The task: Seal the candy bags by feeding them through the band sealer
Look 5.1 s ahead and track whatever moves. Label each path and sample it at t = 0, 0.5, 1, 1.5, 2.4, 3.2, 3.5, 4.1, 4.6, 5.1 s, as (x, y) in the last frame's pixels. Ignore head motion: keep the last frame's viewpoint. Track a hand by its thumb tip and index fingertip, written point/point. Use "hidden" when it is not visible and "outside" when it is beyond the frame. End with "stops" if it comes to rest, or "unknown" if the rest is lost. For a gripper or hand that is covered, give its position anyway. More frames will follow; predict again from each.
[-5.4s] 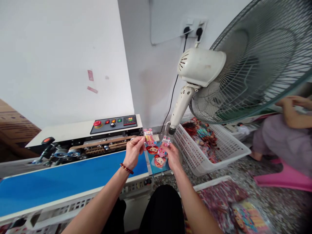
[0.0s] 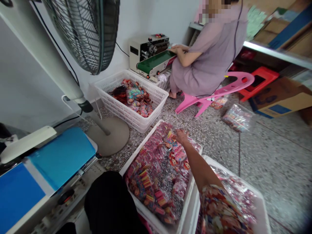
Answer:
stack of cartoon candy bags: (171, 139) (163, 143) (143, 152) (17, 192) (37, 161) (66, 143) (59, 149) (45, 159) (61, 151) (45, 160)

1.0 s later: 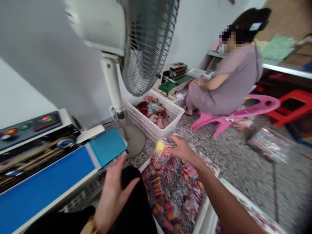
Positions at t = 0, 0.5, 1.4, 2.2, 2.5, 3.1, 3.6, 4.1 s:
stack of cartoon candy bags: (160, 153) (98, 154) (98, 143) (112, 137) (108, 140) (100, 144) (108, 141) (100, 145)
blue cartoon candy bag: hidden hidden hidden (83, 153) (75, 155) outside stops
blue cartoon candy bag: hidden hidden hidden hidden hidden hidden (77, 156) (6, 197)
right hand: (164, 150)/(165, 143) (103, 158)/(104, 135) (94, 144)/(99, 134) (105, 137)/(111, 129) (102, 139)/(108, 131) (94, 143)/(100, 134) (101, 139)/(107, 133) (91, 145)/(99, 136)

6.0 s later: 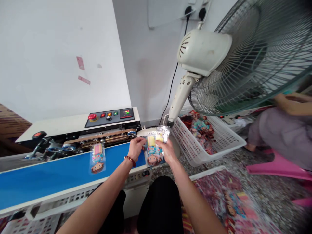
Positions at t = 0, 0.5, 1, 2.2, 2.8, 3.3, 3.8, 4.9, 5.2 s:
stack of cartoon candy bags: (161, 141) (159, 146) (155, 146) (159, 144) (162, 143) (171, 140) (161, 144) (159, 143) (153, 144)
blue cartoon candy bag: (152, 150) (132, 149) (91, 160) hidden hidden hidden hidden hidden hidden
blue cartoon candy bag: hidden hidden hidden (137, 149) (90, 162) (90, 162) (90, 162) hidden hidden
blue cartoon candy bag: hidden hidden hidden (155, 147) (150, 146) (151, 145) (134, 148) (41, 173) (41, 173)
left hand: (147, 139)/(146, 142) (123, 143)/(123, 146) (153, 138)/(149, 143) (132, 139)/(130, 143) (147, 138)/(148, 139) (150, 136)/(148, 140) (128, 142)/(127, 144) unknown
right hand: (156, 140)/(158, 136) (156, 141)/(159, 138) (152, 141)/(155, 138) (159, 140)/(161, 137) (157, 141)/(160, 137) (167, 137)/(170, 136) (156, 142)/(159, 137) (156, 140)/(157, 140) (150, 142)/(151, 139)

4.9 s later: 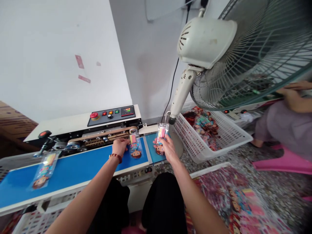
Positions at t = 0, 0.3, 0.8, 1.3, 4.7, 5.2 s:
stack of cartoon candy bags: (160, 140) (154, 141) (154, 137) (152, 136) hidden hidden
stack of cartoon candy bags: hidden hidden hidden hidden (238, 198) (241, 193)
right hand: (157, 137)/(158, 137) (150, 140)/(152, 136) (156, 139)/(157, 135) (158, 135)/(156, 138) (243, 198)/(251, 193) (246, 196)/(248, 191)

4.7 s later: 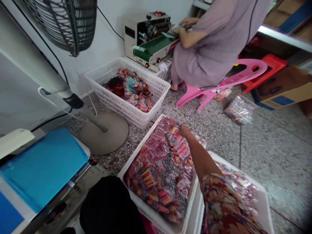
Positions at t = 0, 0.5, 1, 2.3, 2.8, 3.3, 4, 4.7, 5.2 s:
stack of cartoon candy bags: (174, 136) (174, 133) (146, 159) (26, 177) (33, 170) (32, 172) (24, 177) (31, 172) (35, 163)
right hand: (176, 134)/(179, 128) (177, 133)/(177, 129) (150, 145)/(149, 135) (10, 185)/(23, 166) outside/(25, 162) outside/(28, 157) outside/(10, 167) outside/(16, 157) (0, 158)/(33, 144)

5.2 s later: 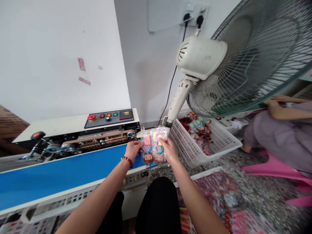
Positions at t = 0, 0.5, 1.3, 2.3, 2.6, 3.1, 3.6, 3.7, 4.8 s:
stack of cartoon candy bags: (159, 146) (155, 146) (159, 148) (154, 149) (156, 149) (158, 148) (154, 151) (153, 152) (154, 148)
blue cartoon candy bag: (147, 148) (130, 147) (73, 165) hidden hidden hidden hidden hidden hidden
blue cartoon candy bag: hidden hidden (140, 147) (62, 166) (62, 166) (62, 166) hidden hidden hidden
blue cartoon candy bag: hidden hidden hidden hidden hidden (139, 148) (105, 155) stops
left hand: (147, 141)/(142, 145) (127, 145)/(125, 147) (134, 143)/(135, 145) (145, 142)/(144, 144) (147, 142)/(145, 144) (133, 142)/(133, 145) (137, 143)/(137, 145) (147, 138)/(145, 144) (124, 143)/(124, 145)
right hand: (159, 138)/(159, 137) (154, 140)/(156, 140) (158, 140)/(158, 140) (154, 143)/(154, 142) (154, 142)/(156, 142) (156, 143)/(157, 142) (151, 145)/(150, 143) (151, 146)/(150, 144) (154, 141)/(155, 142)

